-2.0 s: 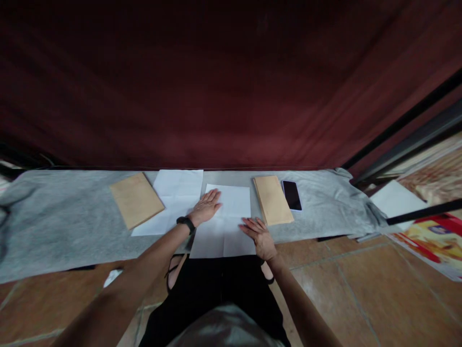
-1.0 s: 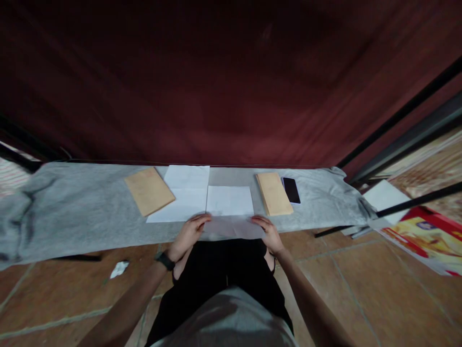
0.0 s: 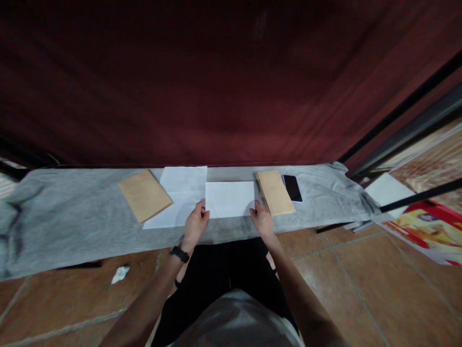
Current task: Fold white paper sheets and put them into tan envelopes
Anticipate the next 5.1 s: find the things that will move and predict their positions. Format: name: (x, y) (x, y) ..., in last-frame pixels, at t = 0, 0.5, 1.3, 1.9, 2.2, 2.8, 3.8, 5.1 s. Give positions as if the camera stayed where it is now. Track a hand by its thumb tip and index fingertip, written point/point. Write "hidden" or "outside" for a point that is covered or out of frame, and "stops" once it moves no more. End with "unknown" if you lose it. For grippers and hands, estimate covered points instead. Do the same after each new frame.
left hand: (208, 212)/(206, 203) (211, 212)/(212, 206) (226, 216)/(228, 202) (229, 215)/(221, 202) (233, 218)/(233, 205) (235, 224)/(237, 208) (223, 225)/(217, 211) (224, 209)/(225, 195)
right hand: (253, 209)/(253, 202) (254, 210)/(254, 202) (227, 212)/(227, 202) (244, 213)/(247, 201) (243, 213)/(246, 201) (230, 217)/(230, 204) (241, 220)/(246, 206) (228, 204)/(228, 194)

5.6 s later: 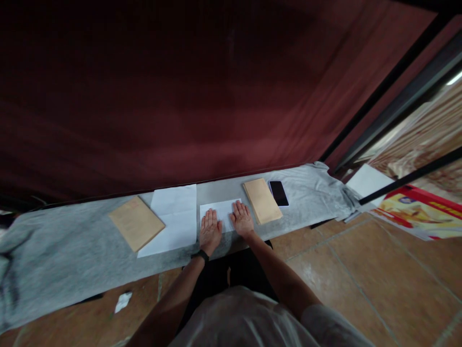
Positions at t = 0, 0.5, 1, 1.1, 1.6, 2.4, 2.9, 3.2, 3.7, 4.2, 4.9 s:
left hand: (220, 224)/(215, 211) (228, 218)/(224, 206) (219, 217)/(213, 207) (218, 218)/(212, 208) (223, 234)/(220, 222) (222, 237)/(216, 224) (221, 243)/(212, 229) (220, 244)/(212, 230) (221, 244)/(213, 230) (230, 245)/(223, 230) (222, 246)/(219, 232)
right hand: (231, 215)/(234, 204) (234, 215)/(239, 204) (234, 215)/(238, 204) (234, 215)/(238, 204) (234, 215)/(238, 204) (233, 235)/(236, 220) (239, 236)/(242, 221) (232, 237)/(234, 222) (234, 242)/(235, 228) (238, 241)/(237, 227) (229, 240)/(230, 226)

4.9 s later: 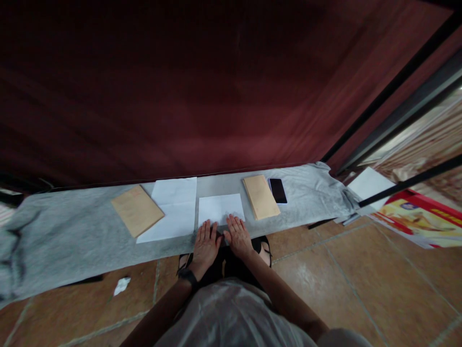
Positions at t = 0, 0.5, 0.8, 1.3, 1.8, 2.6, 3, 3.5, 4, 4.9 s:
left hand: (218, 238)/(216, 224) (220, 235)/(218, 222) (217, 235)/(212, 222) (217, 230)/(212, 218) (222, 228)/(220, 216) (216, 226)/(213, 214) (214, 226)/(208, 214) (222, 224)/(220, 211) (221, 220)/(220, 209) (215, 217)/(210, 207)
right hand: (226, 233)/(227, 219) (224, 232)/(226, 219) (235, 229)/(237, 216) (239, 228)/(242, 216) (228, 225)/(230, 213) (229, 221)/(231, 210) (234, 220)/(238, 208) (233, 217)/(237, 207) (222, 216)/(221, 208) (231, 214)/(236, 203)

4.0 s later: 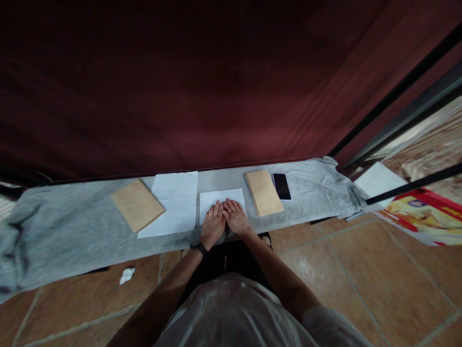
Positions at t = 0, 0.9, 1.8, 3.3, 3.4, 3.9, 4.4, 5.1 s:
left hand: (222, 216)/(222, 205) (216, 213)/(211, 203) (220, 216)/(219, 203) (221, 215)/(219, 203) unknown
right hand: (223, 213)/(222, 203) (233, 210)/(238, 199) (224, 209)/(225, 199) (235, 201)/(241, 192) (233, 204)/(238, 193) (229, 211)/(231, 200) stops

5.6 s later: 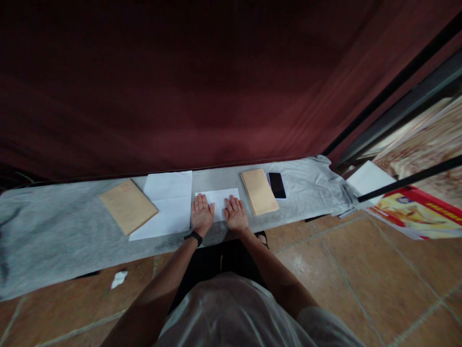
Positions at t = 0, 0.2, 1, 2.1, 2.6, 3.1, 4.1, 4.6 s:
white paper sheet: (217, 205) (217, 205) (217, 206) (218, 206) (218, 206) (219, 205) (221, 195) (225, 208)
left hand: (212, 205)/(203, 196) (217, 212)/(212, 201) (213, 230)/(205, 216) (212, 233)/(207, 220) (207, 222)/(203, 214) unknown
right hand: (225, 211)/(226, 200) (225, 211)/(226, 200) (230, 214)/(236, 202) (228, 229)/(231, 215) (232, 229)/(235, 215) (232, 228)/(236, 215) (233, 208)/(228, 205) (234, 215)/(230, 221)

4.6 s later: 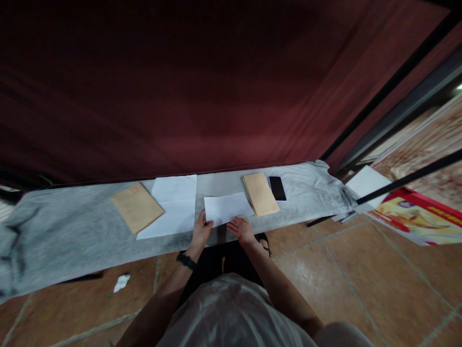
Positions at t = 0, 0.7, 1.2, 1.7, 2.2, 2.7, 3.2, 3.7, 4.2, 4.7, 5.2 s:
left hand: (213, 221)/(207, 211) (207, 223)/(202, 211) (208, 222)/(203, 211) (217, 225)/(216, 214) (229, 233)/(225, 219) (227, 234)/(223, 218) (226, 234)/(223, 219) (224, 231)/(219, 217) (216, 228)/(209, 215) (232, 222)/(229, 211) (221, 221)/(217, 209)
right hand: (236, 215)/(232, 221) (234, 220)/(230, 225) (224, 230)/(223, 220) (227, 229)/(225, 219) (230, 229)/(227, 219) (238, 227)/(240, 214) (224, 223)/(223, 213) (228, 222)/(227, 211) (232, 220)/(235, 208) stops

